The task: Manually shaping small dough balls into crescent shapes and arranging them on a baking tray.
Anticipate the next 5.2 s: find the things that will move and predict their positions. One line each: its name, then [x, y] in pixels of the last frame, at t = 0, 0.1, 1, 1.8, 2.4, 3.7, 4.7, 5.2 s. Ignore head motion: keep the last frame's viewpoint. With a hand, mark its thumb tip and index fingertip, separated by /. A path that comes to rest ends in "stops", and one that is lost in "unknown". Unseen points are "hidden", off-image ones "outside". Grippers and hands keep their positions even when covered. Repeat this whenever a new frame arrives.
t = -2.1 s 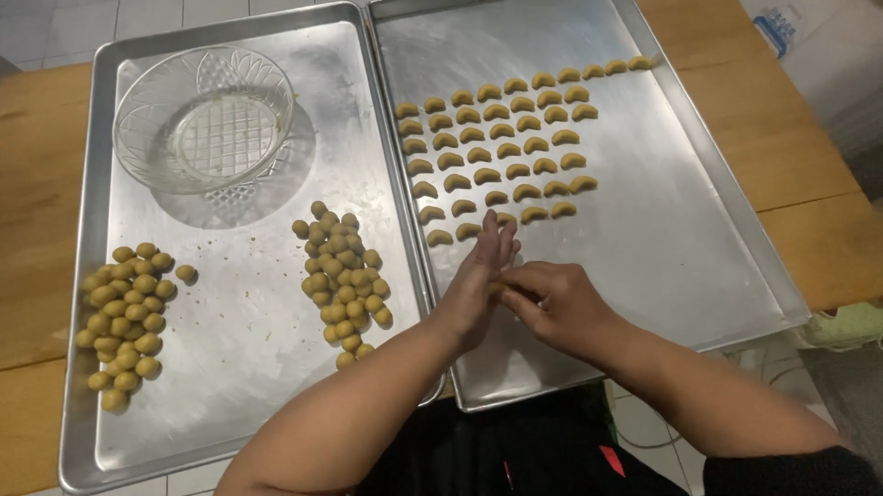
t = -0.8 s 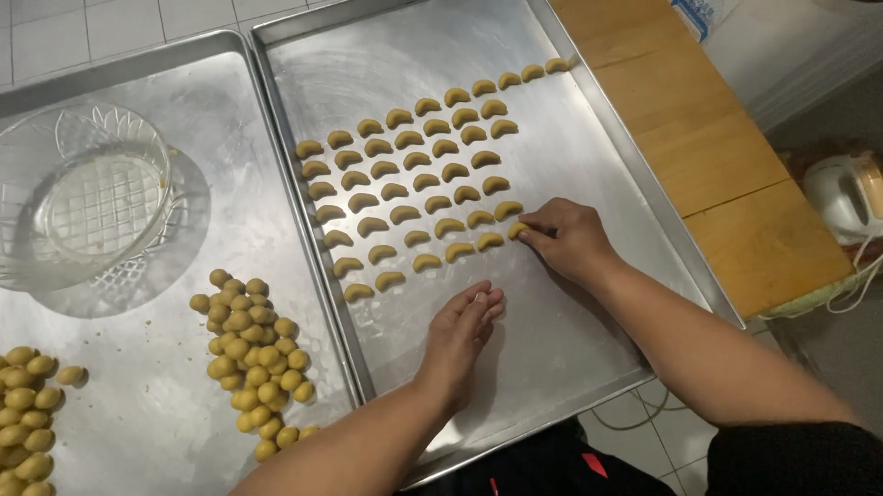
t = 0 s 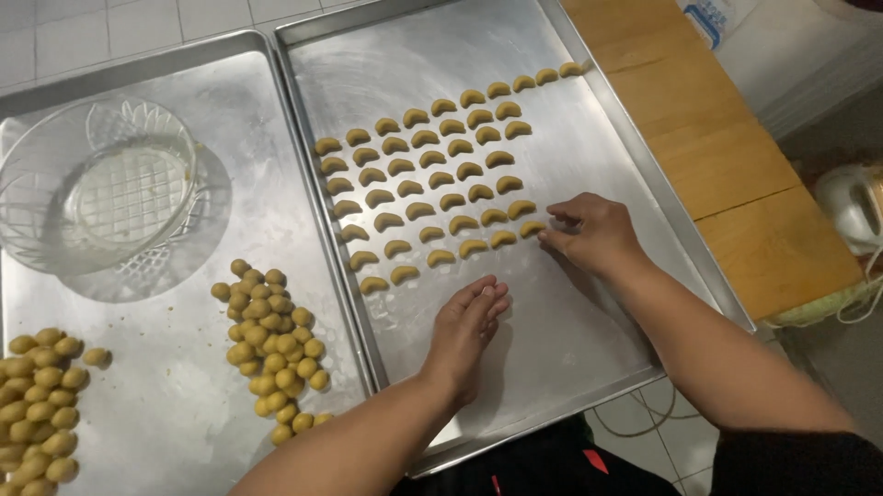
square-cornered metal baking tray: [494, 209] [494, 209] [494, 209] [494, 209] [494, 209] [478, 198] [480, 216] [488, 211]
left hand: [490, 288]/[495, 278] [480, 285]/[483, 274] [191, 267]/[219, 239] [338, 278]/[324, 255] [339, 226]/[325, 234] [407, 349]/[401, 341] [395, 363]/[377, 366] [390, 360]/[374, 370]
right hand: [539, 235]/[549, 213] [537, 238]/[544, 212] [343, 353]/[327, 326] [356, 317]/[346, 301] [565, 158]/[565, 140] [619, 164]/[642, 132] [444, 443]/[430, 437] [443, 443]/[430, 445]

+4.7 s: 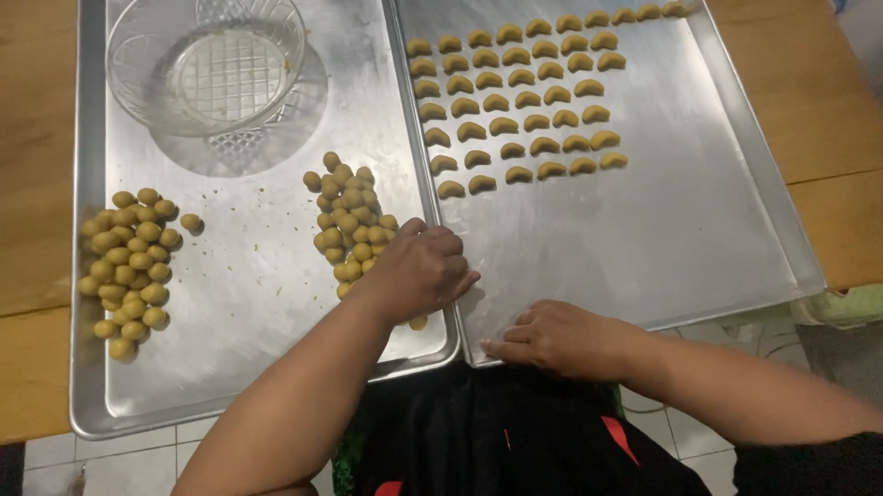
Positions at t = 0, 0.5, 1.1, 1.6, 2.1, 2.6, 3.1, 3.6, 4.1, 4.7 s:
square-cornered metal baking tray: [586, 138] [593, 136] [587, 133] [587, 116] [580, 105] stops
bunch of yellow dough balls: [352, 227] [352, 227] [352, 227] [352, 227] [352, 227] [361, 251] [374, 281] [379, 286] [374, 294] [400, 286]
left hand: [474, 275]/[452, 278] [471, 271]/[451, 279] [473, 277]/[452, 279] [470, 273]/[453, 282] [476, 276]/[456, 279] [271, 199]/[301, 175] [285, 168]/[315, 192] [346, 206]/[364, 206] [369, 222]/[367, 202] [355, 167]/[399, 134]
right hand: [511, 358]/[495, 351] [512, 356]/[497, 357] [507, 367]/[483, 353] [559, 308]/[543, 281] [543, 291]/[535, 272] [370, 212]/[331, 151] [397, 245]/[383, 236] [360, 207]/[355, 200] [402, 257]/[386, 249] [453, 253]/[429, 214]

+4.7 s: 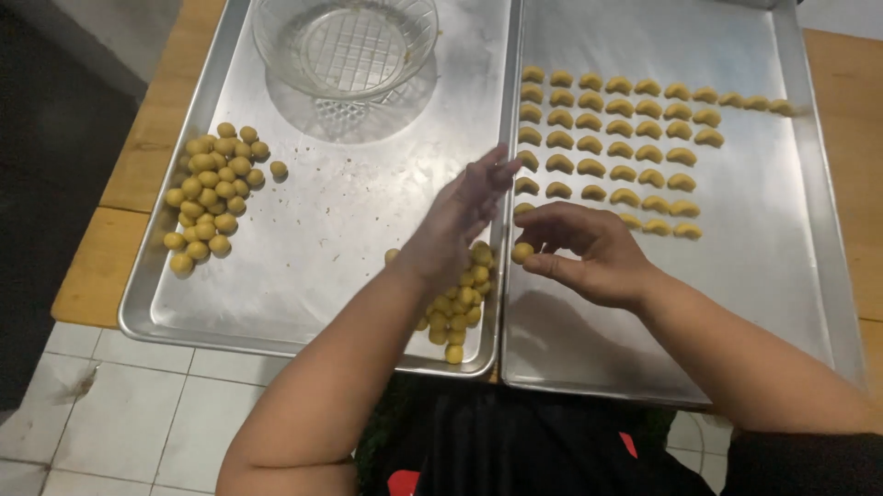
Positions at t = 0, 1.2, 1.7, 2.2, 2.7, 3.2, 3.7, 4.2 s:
left hand: [473, 158]/[503, 143] [578, 204]/[670, 204] [577, 208]/[682, 225] [590, 203]/[679, 212] [590, 213]/[658, 208] [615, 222]/[660, 197] [646, 250]/[662, 187] [614, 294]/[661, 198]
right hand: [526, 266]/[514, 223] [574, 340]/[619, 241] [611, 268]/[679, 184] [590, 342]/[647, 213] [608, 351]/[648, 218] [611, 265]/[695, 179] [633, 288]/[677, 192] [625, 318]/[649, 206]

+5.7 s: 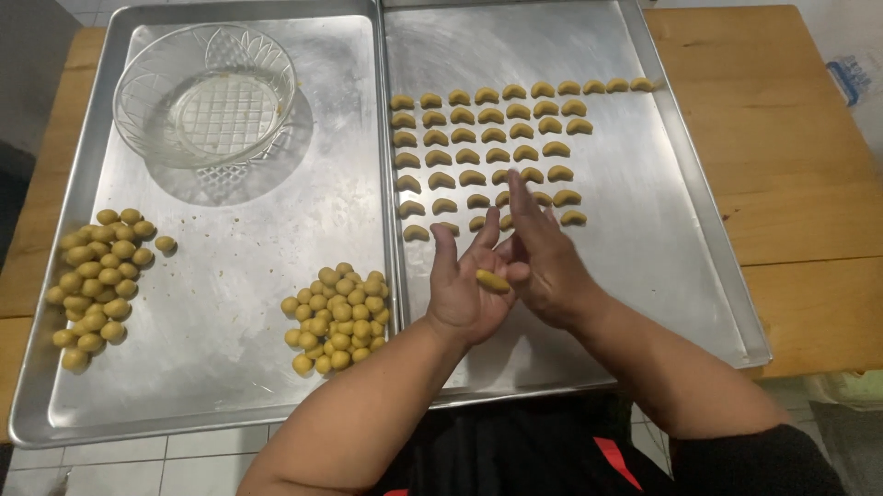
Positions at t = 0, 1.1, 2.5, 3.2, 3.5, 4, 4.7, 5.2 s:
yellow dough piece: [493, 281] [558, 274] [587, 143] stops
yellow dough piece: hidden hidden hidden hidden [373, 282] hidden hidden [499, 324]
left hand: [424, 228]/[503, 201] [528, 231]/[549, 218] [580, 257]/[573, 246] [313, 256]/[317, 233] [314, 257]/[326, 230] [342, 236]/[401, 227] [453, 334]/[504, 225] [431, 244]/[527, 232]
right hand: [506, 276]/[515, 183] [564, 283]/[558, 258] [607, 134]/[608, 122] [406, 280]/[386, 267] [375, 288]/[364, 274] [393, 334]/[366, 244] [476, 364]/[501, 238] [473, 341]/[498, 238]

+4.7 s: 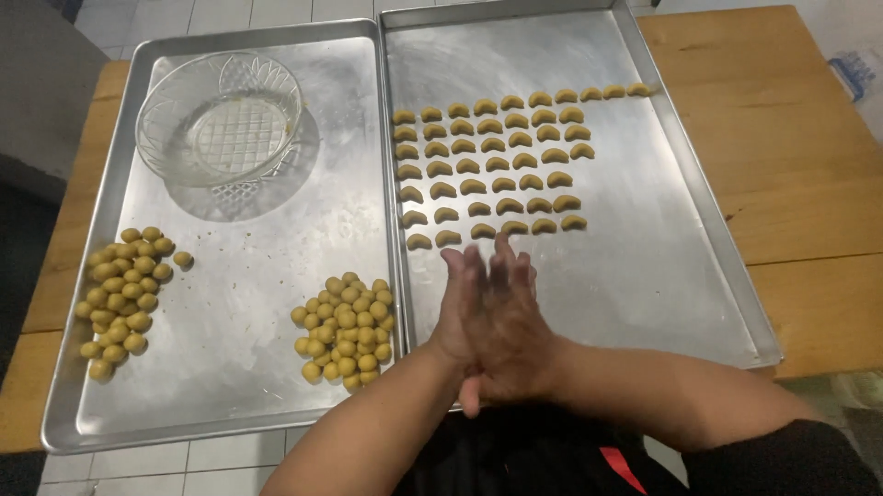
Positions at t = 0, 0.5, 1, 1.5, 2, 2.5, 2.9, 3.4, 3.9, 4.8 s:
left hand: [444, 342]/[493, 234] [424, 255]/[518, 240] [427, 259]/[527, 247] [431, 259]/[521, 248] [450, 216]/[526, 218] [424, 217]/[524, 201] [422, 217]/[521, 198] [426, 220]/[511, 203] [444, 285]/[489, 195] [430, 244]/[490, 191]
right hand: [469, 372]/[490, 248] [469, 350]/[490, 247] [474, 303]/[510, 207] [457, 372]/[476, 256] [460, 355]/[478, 224] [486, 258]/[507, 185] [495, 287]/[509, 182] [493, 274]/[511, 171] [486, 320]/[497, 201] [486, 284]/[504, 189]

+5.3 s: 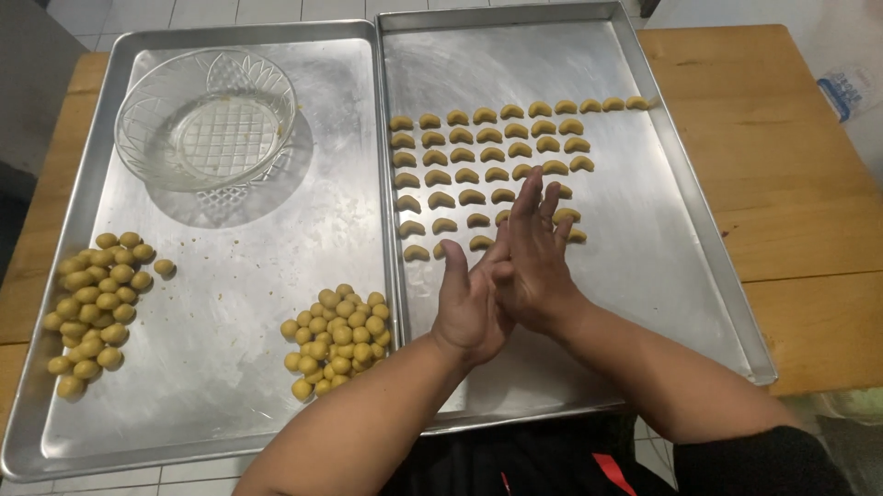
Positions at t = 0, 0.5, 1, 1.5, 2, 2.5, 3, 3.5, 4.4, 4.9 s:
yellow dough piece: hidden [511, 300] [552, 311] [603, 205] [577, 189] [582, 186] stops
left hand: [427, 244]/[518, 211] [440, 246]/[505, 226] [545, 270]/[528, 252] [564, 282]/[536, 262] [564, 281]/[541, 267] [560, 283]/[552, 273] [399, 246]/[408, 223] [260, 265]/[280, 238] [265, 263]/[288, 236] [347, 250]/[433, 247]
right hand: [502, 269]/[530, 180] [506, 320]/[510, 284] [546, 316]/[540, 303] [602, 212]/[603, 200] [579, 190]/[580, 182] [586, 190]/[590, 173] [510, 259]/[506, 234] [362, 308]/[332, 278] [364, 305]/[358, 285] [428, 330]/[395, 245]

